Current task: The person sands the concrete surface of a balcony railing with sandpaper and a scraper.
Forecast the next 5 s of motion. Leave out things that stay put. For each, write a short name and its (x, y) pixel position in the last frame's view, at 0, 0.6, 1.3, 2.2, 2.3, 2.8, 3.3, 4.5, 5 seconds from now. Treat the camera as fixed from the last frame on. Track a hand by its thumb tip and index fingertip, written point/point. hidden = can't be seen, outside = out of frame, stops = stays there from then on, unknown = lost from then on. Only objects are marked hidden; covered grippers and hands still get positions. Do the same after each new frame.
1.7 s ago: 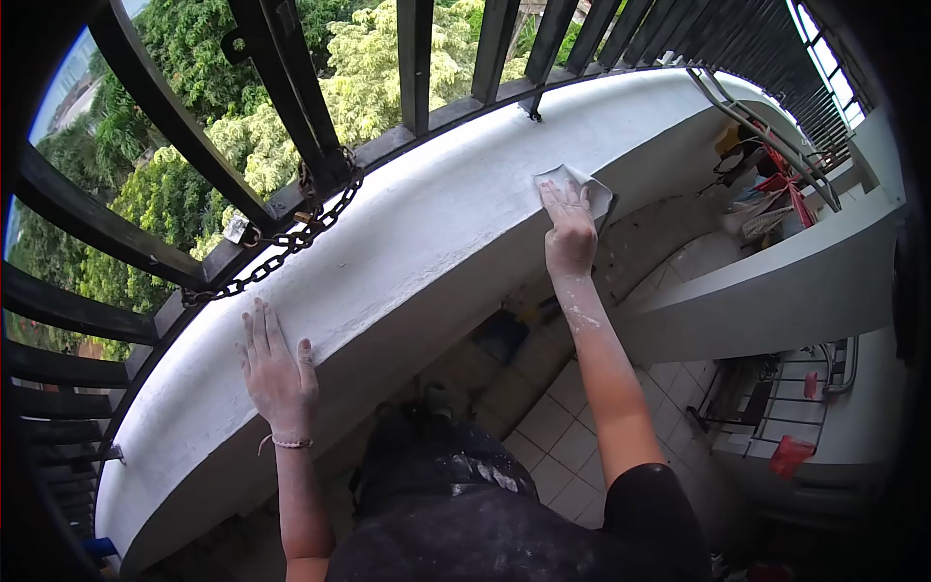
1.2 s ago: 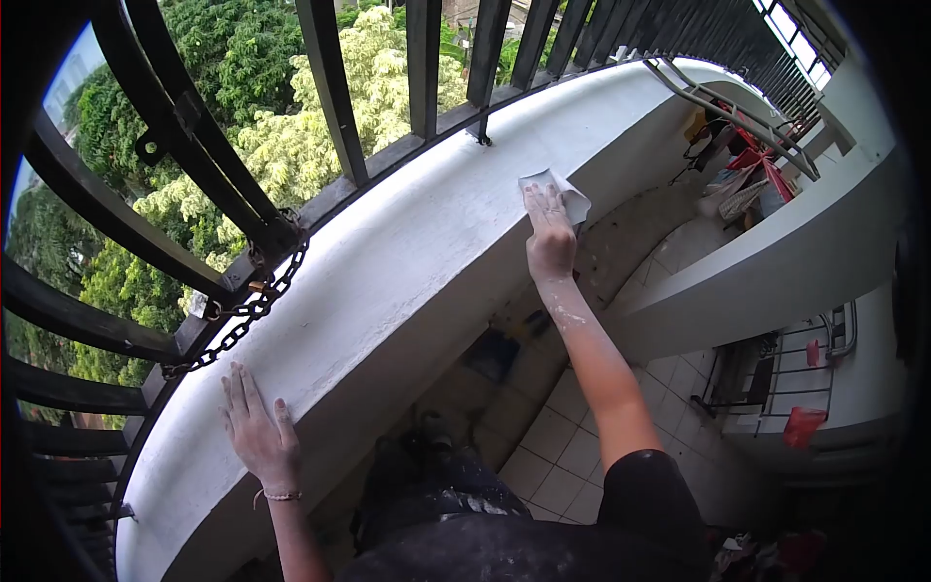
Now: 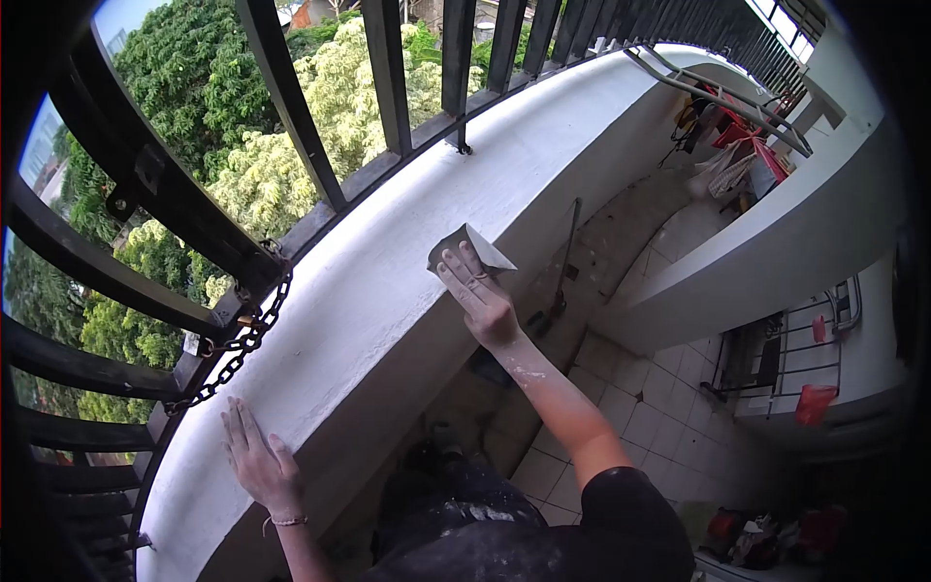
folded gray sandpaper sheet: (467, 252) (445, 318) (441, 313) (399, 362) (339, 420) (346, 413) (444, 303) (460, 275) (494, 324)
left hand: (272, 442)/(238, 401) (270, 442)/(242, 403) (271, 444)/(244, 407) (272, 460)/(248, 426) (276, 460)/(250, 425) (280, 463)/(263, 430) (204, 512)/(190, 492) (404, 333)/(397, 284) (356, 415)/(353, 369)
right hand: (470, 288)/(444, 263) (429, 346)/(442, 303) (414, 341)/(441, 298) (370, 378)/(402, 341) (316, 437)/(342, 409) (313, 433)/(353, 397) (396, 328)/(421, 305) (421, 308)/(441, 283) (493, 343)/(484, 306)

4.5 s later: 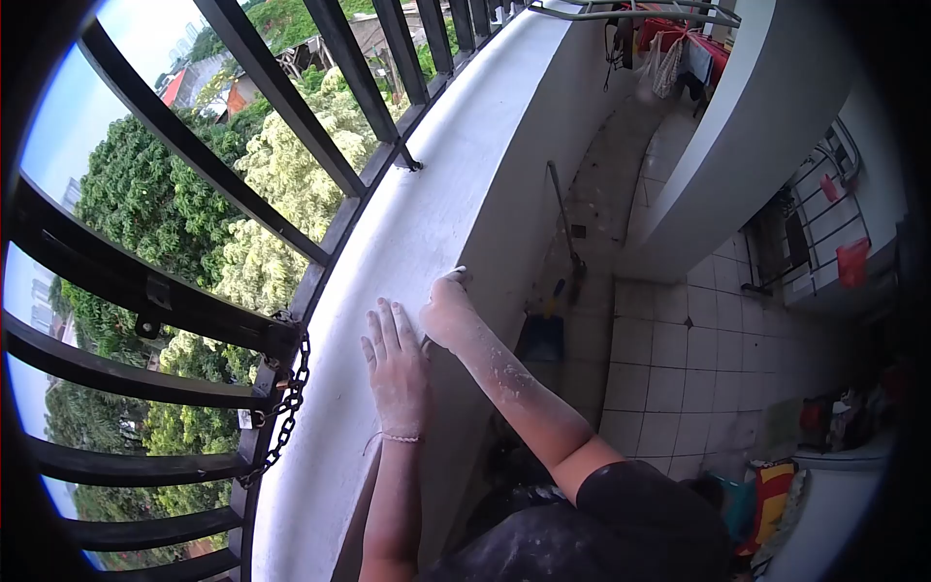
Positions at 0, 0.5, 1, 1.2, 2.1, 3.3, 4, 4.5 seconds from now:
folded gray sandpaper sheet: (457, 276) (497, 308) (465, 340) (464, 346) (553, 353) (691, 358) (641, 345) (683, 368)
left hand: (419, 345)/(395, 306) (402, 431)/(383, 391) outside outside (325, 389)/(316, 397) (494, 337)/(505, 288) (552, 299)/(567, 252) (430, 206)/(399, 166)
right hand: (433, 319)/(443, 290) (502, 325)/(483, 296) (479, 368)/(466, 324) (484, 375)/(468, 333) (566, 379)/(556, 337) (693, 379)/(703, 351) (645, 357)/(642, 335) (684, 377)/(684, 356)

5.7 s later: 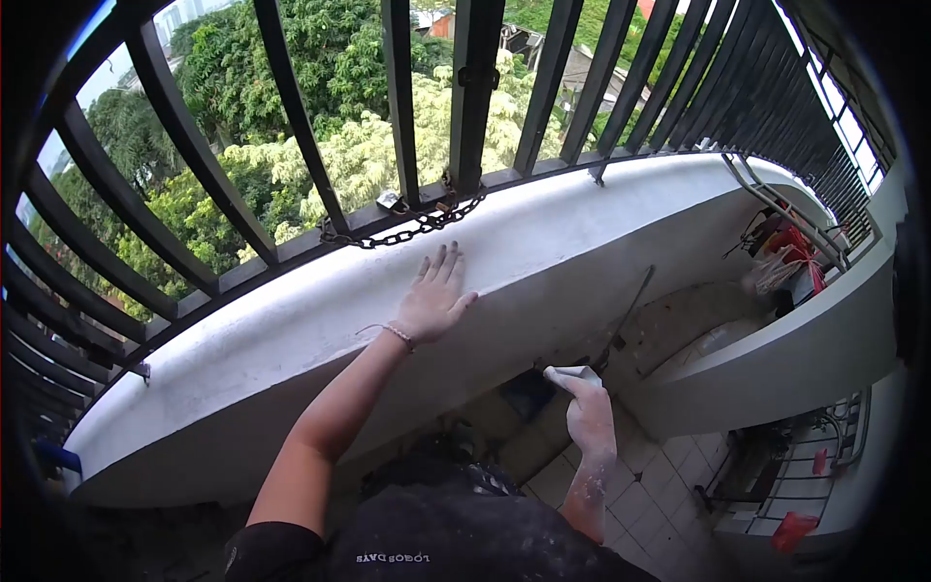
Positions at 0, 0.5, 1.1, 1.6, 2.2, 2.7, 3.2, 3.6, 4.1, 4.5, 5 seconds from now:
folded gray sandpaper sheet: (575, 375) (441, 389) (424, 316) (254, 362) (266, 392) (558, 340) (639, 374) (572, 326) (529, 302) (507, 286) (342, 314)
left hand: (474, 298)/(459, 257) (347, 380)/(328, 328) (211, 376)/(192, 351) (139, 417)/(147, 381) (172, 485)/(165, 468) (349, 347)/(306, 306) (439, 343)/(451, 320) (305, 293)/(289, 278) (433, 256)/(422, 231) (449, 308)/(463, 276) (237, 357)/(230, 329)
right hand: (579, 397)/(555, 371) (453, 411)/(410, 395) (437, 356)/(419, 328) (253, 379)/(249, 370) (272, 381)/(261, 371) (583, 349)/(577, 329) (660, 385)/(665, 364) (586, 327)/(576, 315) (550, 295)/(539, 273) (528, 278)/(513, 259) (356, 315)/(352, 305)

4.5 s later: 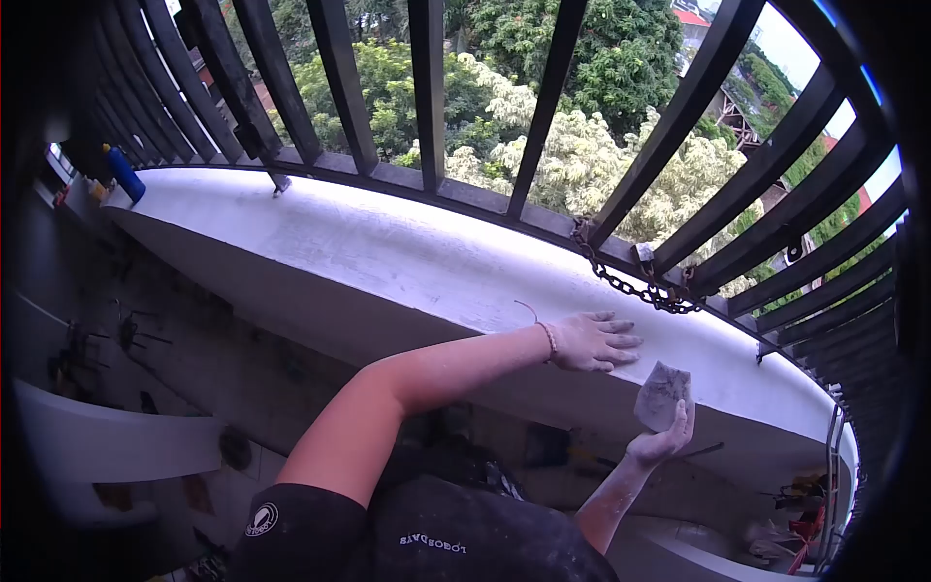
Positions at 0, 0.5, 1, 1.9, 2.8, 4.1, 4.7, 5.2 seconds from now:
folded gray sandpaper sheet: (662, 396) (548, 319) (269, 327) (262, 254) (250, 243) (254, 243) (246, 225) (176, 290)
left hand: (607, 371)/(635, 355) (396, 253)/(407, 223) (354, 182)/(337, 179) (276, 213)/(278, 189) (184, 207)/(165, 217) (186, 194)/(168, 199) (288, 235)/(269, 204) (359, 206)/(363, 204)
right hand: (682, 405)/(682, 380) (564, 335)/(562, 319) (295, 340)/(279, 324) (265, 232)/(266, 242) (249, 226)/(258, 229) (254, 222)/(258, 231) (242, 224)/(249, 226) (188, 300)/(187, 292)

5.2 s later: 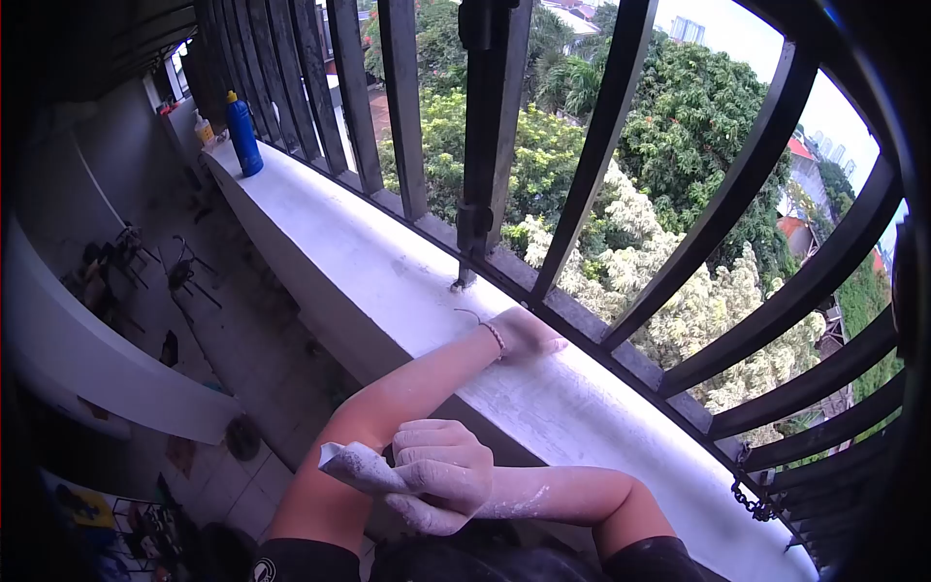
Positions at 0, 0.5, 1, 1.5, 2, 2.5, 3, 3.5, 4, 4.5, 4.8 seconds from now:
folded gray sandpaper sheet: (359, 467) (382, 541) (503, 571) (665, 555) (731, 546) (716, 553) (669, 500) (557, 452) (442, 329) (395, 290) (399, 289)
left hand: (553, 348)/(549, 341) (561, 358)/(579, 336) (613, 364)/(633, 338) (658, 482)/(683, 458) (686, 471)/(692, 446) (676, 474)/(682, 436) (485, 330)/(473, 288) (404, 292)/(379, 261) (362, 209)/(344, 193) (347, 188)/(339, 182) (357, 203)/(341, 188)
right hand: (387, 495)/(386, 483) (420, 568)/(432, 554) outside/(540, 572) (679, 575)/(677, 568) (737, 559)/(733, 550) (727, 559)/(718, 559) (672, 504)/(672, 518) (556, 462)/(562, 453) (416, 350)/(413, 339) (363, 302)/(371, 302) (362, 299)/(371, 297)

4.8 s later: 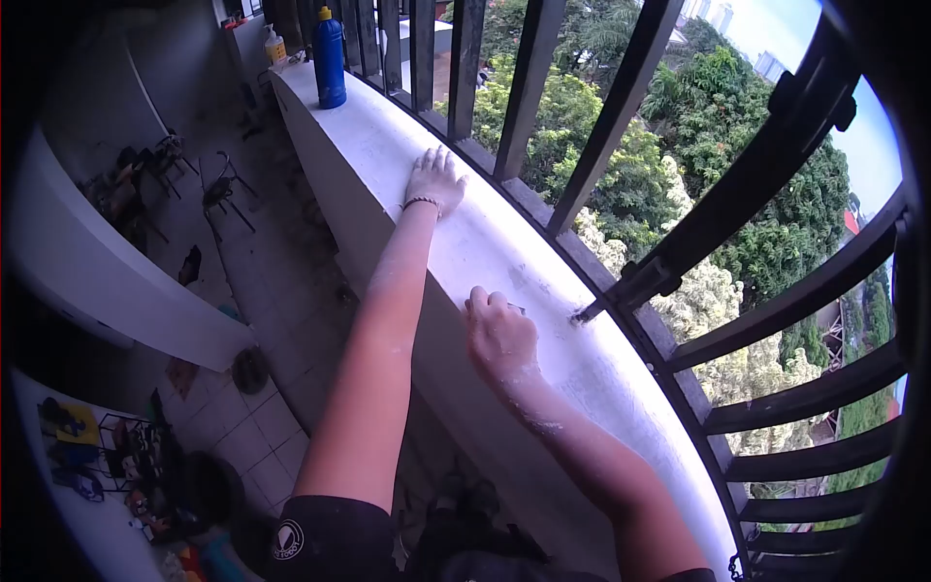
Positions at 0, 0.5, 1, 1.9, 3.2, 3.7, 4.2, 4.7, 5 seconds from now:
folded gray sandpaper sheet: (516, 308) (670, 537) (697, 569) outside outside outside outside (663, 580) (665, 581)
left hand: (465, 177)/(446, 152) (518, 291)/(504, 243) (606, 432)/(611, 377) (652, 557)/(682, 539) outside/(715, 571) outside/(671, 575) outside (629, 546)/(647, 528) (617, 517)/(628, 496)
right hand: (469, 309)/(481, 308) (673, 544)/(666, 548) (701, 575)/(691, 577) outside outside outside outside outside/(665, 579) outside/(666, 579)

